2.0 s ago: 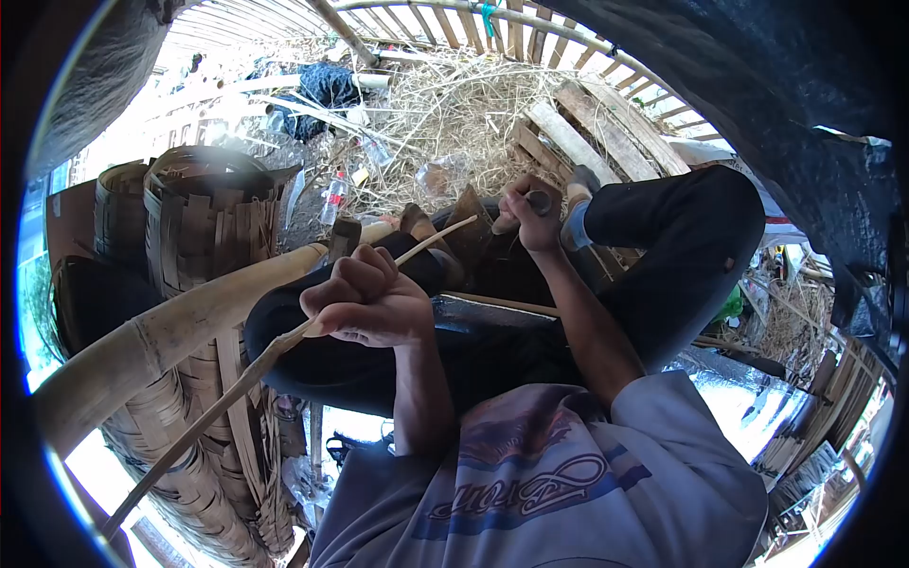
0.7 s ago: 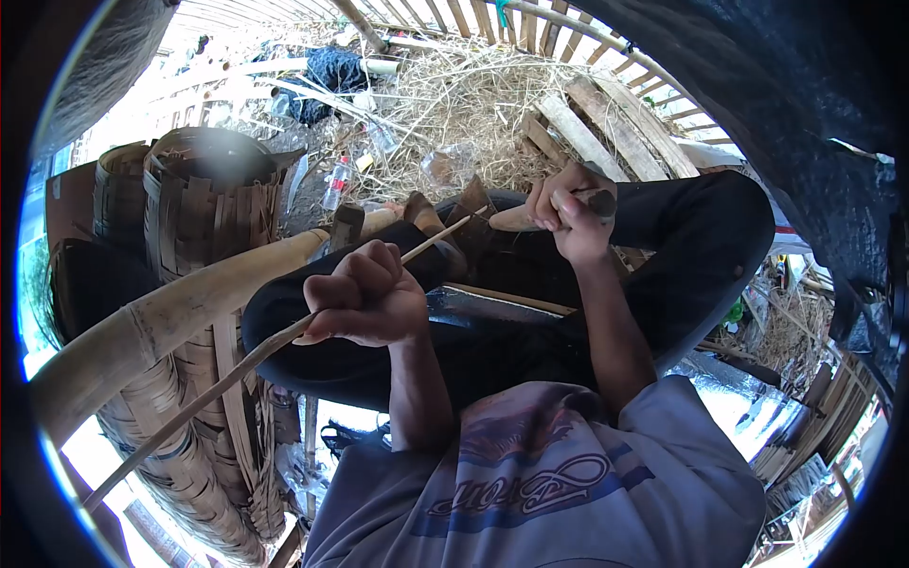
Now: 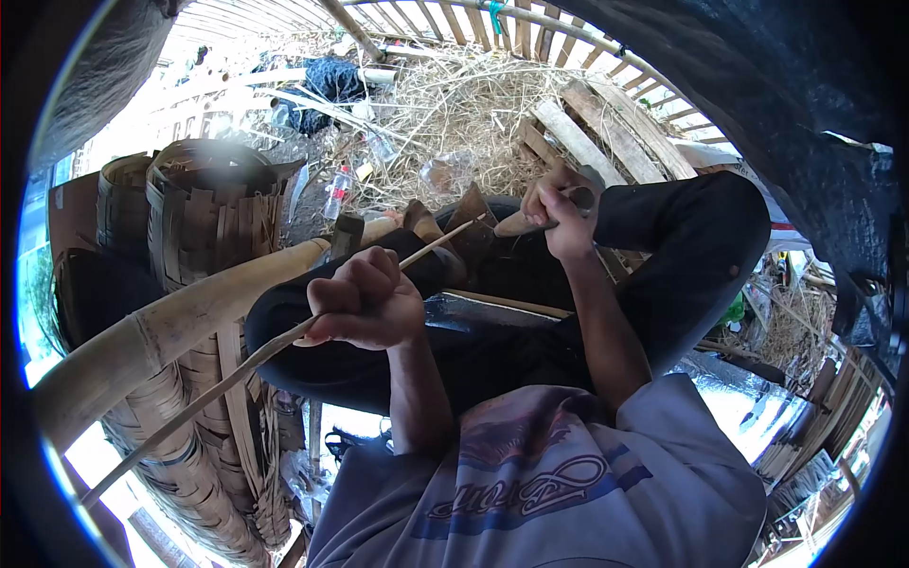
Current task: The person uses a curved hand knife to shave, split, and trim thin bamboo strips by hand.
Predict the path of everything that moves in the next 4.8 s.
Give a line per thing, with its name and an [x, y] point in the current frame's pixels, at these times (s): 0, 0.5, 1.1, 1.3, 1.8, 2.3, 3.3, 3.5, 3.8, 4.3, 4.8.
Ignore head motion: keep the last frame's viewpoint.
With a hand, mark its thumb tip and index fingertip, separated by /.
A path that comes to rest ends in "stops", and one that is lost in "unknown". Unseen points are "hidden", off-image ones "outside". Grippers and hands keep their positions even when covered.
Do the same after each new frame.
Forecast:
thin bamboo strip: [300, 331] [310, 332] [301, 319] [307, 323] [311, 331] [308, 336] [312, 328] [325, 225] [405, 142] [410, 148] [400, 200]
curved knife with wooden handle: [521, 222] [517, 222] [520, 219] [516, 223] [516, 225] [520, 216] [526, 218] [547, 211] [591, 224] [632, 235] [598, 275]
left hand: [306, 344]/[350, 300] [311, 347]/[355, 303] [299, 342]/[354, 299] [295, 345]/[355, 305] [305, 357]/[361, 310] [303, 353]/[356, 308] [310, 349]/[361, 311] [367, 214]/[384, 210] [453, 185]/[448, 188] [441, 175]/[440, 171] [408, 261]/[423, 235]
right hand: [544, 185]/[545, 199] [535, 194]/[535, 203] [523, 184]/[526, 195] [536, 193]/[536, 203] [511, 199]/[517, 210] [555, 178]/[552, 191] [533, 180]/[534, 191] [603, 159]/[601, 171] [708, 187]/[695, 198] [768, 209]/[748, 216] [799, 277]/[758, 258]

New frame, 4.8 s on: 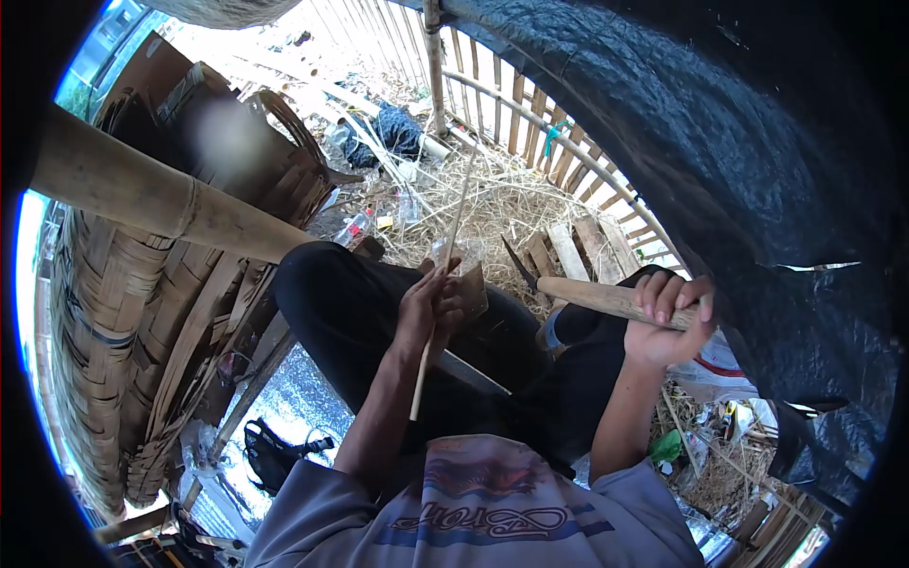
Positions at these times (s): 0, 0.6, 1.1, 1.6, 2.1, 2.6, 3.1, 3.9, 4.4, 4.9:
thin bamboo strip: [456, 227] [453, 280] [459, 281] [445, 285] [450, 289] [449, 288] [455, 286] [439, 283] stops
curved knife with wooden handle: [582, 293] [528, 309] [533, 349] [497, 362] [490, 345] [481, 341] [482, 342] [503, 349] stops
left hand: [442, 271]/[458, 260] [427, 310]/[460, 305] [406, 314]/[465, 302] [398, 316]/[454, 304] [403, 317]/[458, 311] [403, 314]/[458, 311] [407, 310]/[463, 308] [398, 303]/[448, 291] stops
right hand: [709, 301]/[684, 299] [669, 331]/[635, 313] [703, 406]/[669, 380] [592, 481]/[587, 445] [524, 465]/[531, 435] [521, 463]/[528, 433] [526, 464]/[529, 432] [536, 469]/[545, 440] [532, 482]/[543, 451] [527, 485]/[540, 454]

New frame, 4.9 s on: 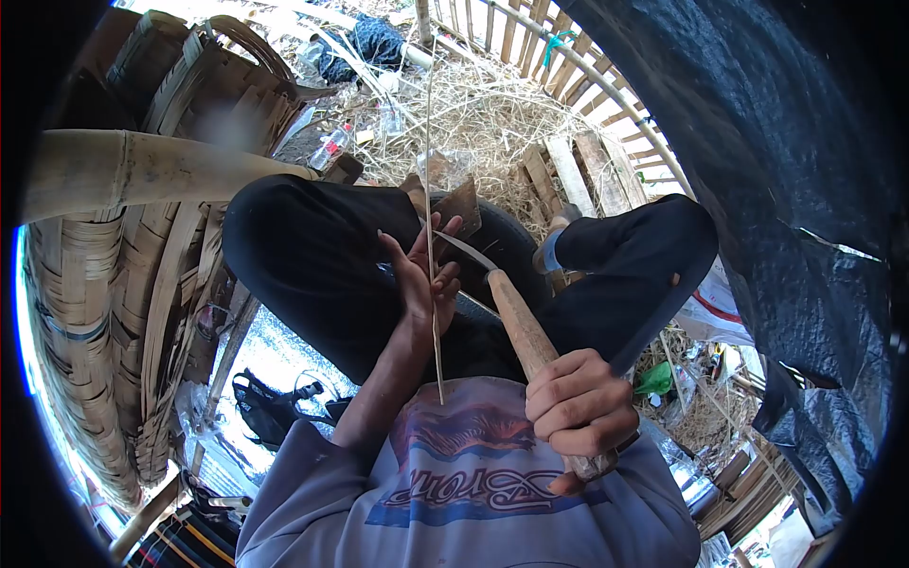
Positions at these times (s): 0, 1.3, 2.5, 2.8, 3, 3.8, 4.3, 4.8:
thin bamboo strip: [429, 209] [434, 207] [436, 182] [440, 177] [438, 179] [447, 189] [451, 189] [462, 194]
curved knife with wooden handle: [516, 312] [505, 323] [549, 369] [566, 338] [600, 326] [582, 321] [565, 315] [548, 302]
left hand: [380, 233]/[440, 216] [424, 237]/[446, 230] [434, 202]/[445, 203] [446, 205]/[455, 209] [452, 206]/[465, 211] [452, 204]/[467, 211] [453, 202]/[471, 206] [457, 213]/[478, 212]
right hand: [549, 482]/[563, 441] [541, 493]/[553, 453] [659, 556]/[656, 518] [665, 524]/[664, 484] [679, 511]/[683, 463] [620, 525]/[634, 478] [625, 507]/[636, 461] [600, 469]/[609, 425]

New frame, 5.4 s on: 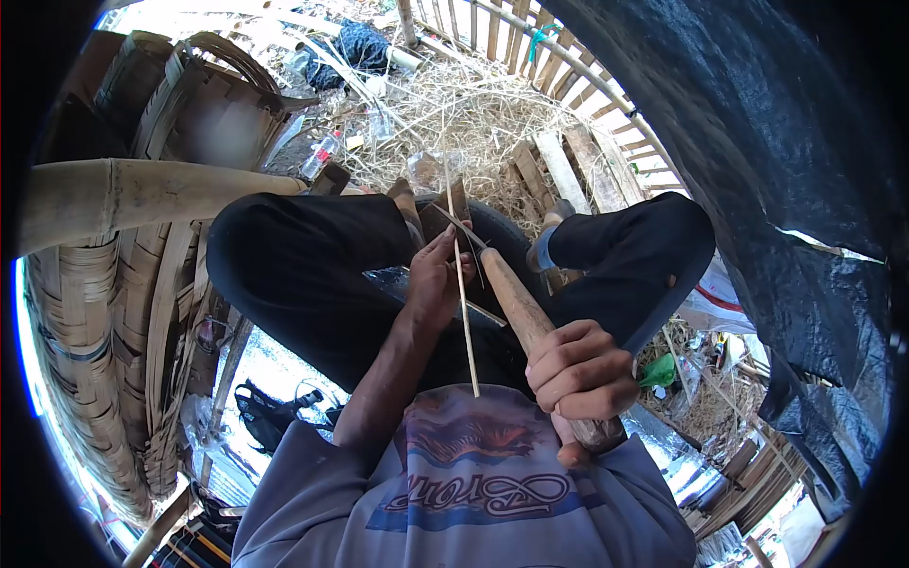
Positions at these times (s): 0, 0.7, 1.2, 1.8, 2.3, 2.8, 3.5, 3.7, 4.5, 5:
thin bamboo strip: [450, 203] [452, 209] [450, 210] [441, 210] [441, 204] [438, 204] [445, 209] [441, 207] [447, 210] [463, 220]
curved knife with wooden handle: [511, 291] [515, 269] [510, 272] [475, 277] [466, 249] [461, 264] [465, 264] [461, 249] [459, 238] [478, 224]
left hand: [452, 229]/[472, 224] [449, 229]/[460, 234] [445, 236]/[444, 251] [437, 242]/[439, 260] [441, 242]/[444, 262] [436, 244]/[440, 263] [444, 254]/[446, 271] [444, 250]/[446, 266] [446, 258]/[455, 269] [472, 288]/[478, 281]
right hand: [560, 456]/[568, 409] [600, 420]/[590, 366] [560, 427]/[563, 376] [498, 439]/[515, 397] [486, 400]/[502, 363] [477, 421]/[491, 383] [460, 410]/[469, 378] [463, 382]/[472, 351] [452, 352]/[458, 326] [444, 317]/[459, 295]

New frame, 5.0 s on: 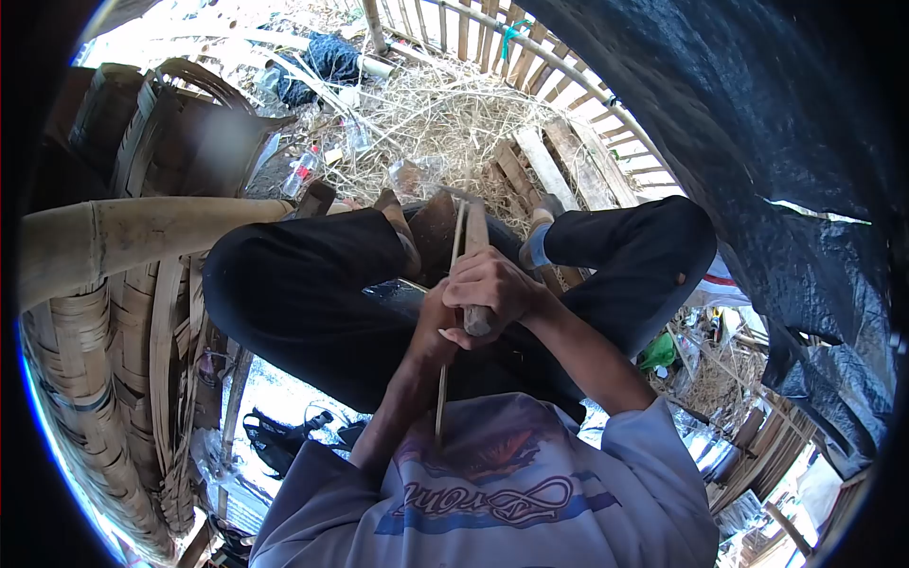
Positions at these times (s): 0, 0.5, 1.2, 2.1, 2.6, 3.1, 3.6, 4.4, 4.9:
thin bamboo strip: [459, 229] [486, 224] [447, 230] [459, 219] [462, 210] [421, 186] [432, 179] [433, 173] [425, 174]
curved knife with wooden handle: [477, 231] [502, 217] [481, 196] [493, 175] [509, 160] [460, 164] [467, 162] [479, 168] [489, 203]
left hand: [475, 295]/[480, 287] [473, 302]/[481, 307] [444, 289]/[450, 312] [450, 290]/[455, 310] [449, 277]/[452, 299] [431, 250]/[436, 272] [432, 248]/[436, 271] [430, 247]/[438, 271] [425, 248]/[452, 246]
right hand: [453, 328]/[466, 305] [466, 305]/[473, 286] [468, 261]/[479, 242] [468, 254]/[485, 238] [483, 230]/[490, 217] [491, 222]/[491, 190] [479, 218]/[486, 190] [480, 224]/[488, 205] [497, 266]/[507, 233]

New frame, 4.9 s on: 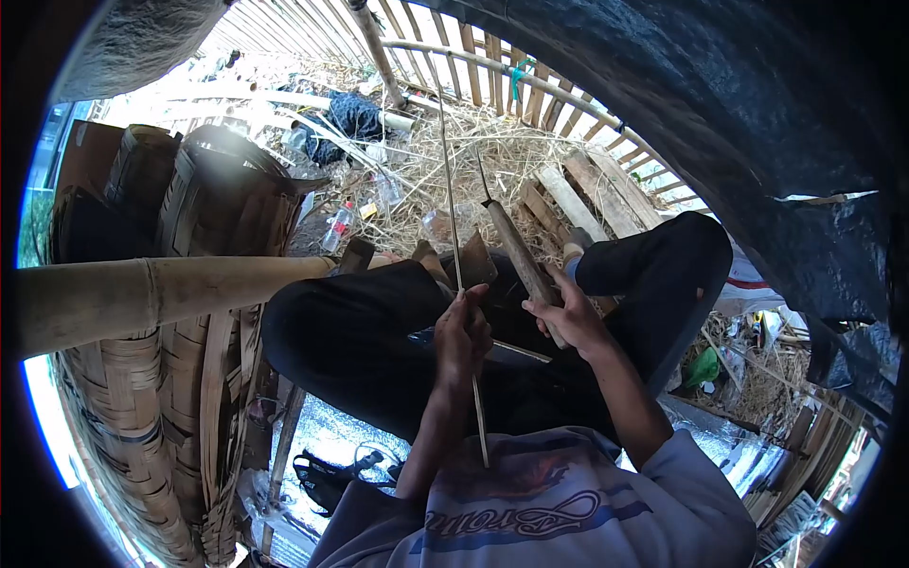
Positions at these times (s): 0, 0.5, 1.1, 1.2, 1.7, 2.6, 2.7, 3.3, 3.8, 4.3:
thin bamboo strip: [453, 227] [470, 241] [483, 244] [483, 244] [493, 244] [490, 247] [488, 248] [477, 257] [469, 257] [464, 258]
curved knife with wooden handle: [514, 247] [526, 272] [532, 248] [530, 241] [533, 220] [525, 235] [527, 244] [551, 322] [535, 322] [520, 322]
left hand: [460, 294]/[484, 290] [480, 291]/[490, 286] [494, 300]/[487, 289] [493, 301]/[486, 290] [497, 302]/[489, 285] [497, 296]/[498, 282] [495, 297]/[495, 282] [484, 292]/[480, 275] [480, 296]/[471, 280] [477, 296]/[468, 282]
right hand: [527, 304]/[535, 273] [550, 324]/[562, 272] [556, 293]/[559, 254] [552, 284]/[556, 246] [550, 265]/[556, 229] [549, 276]/[552, 238] [553, 287]/[555, 255] [599, 375]/[587, 321] [581, 379]/[569, 324] [560, 379]/[552, 327]

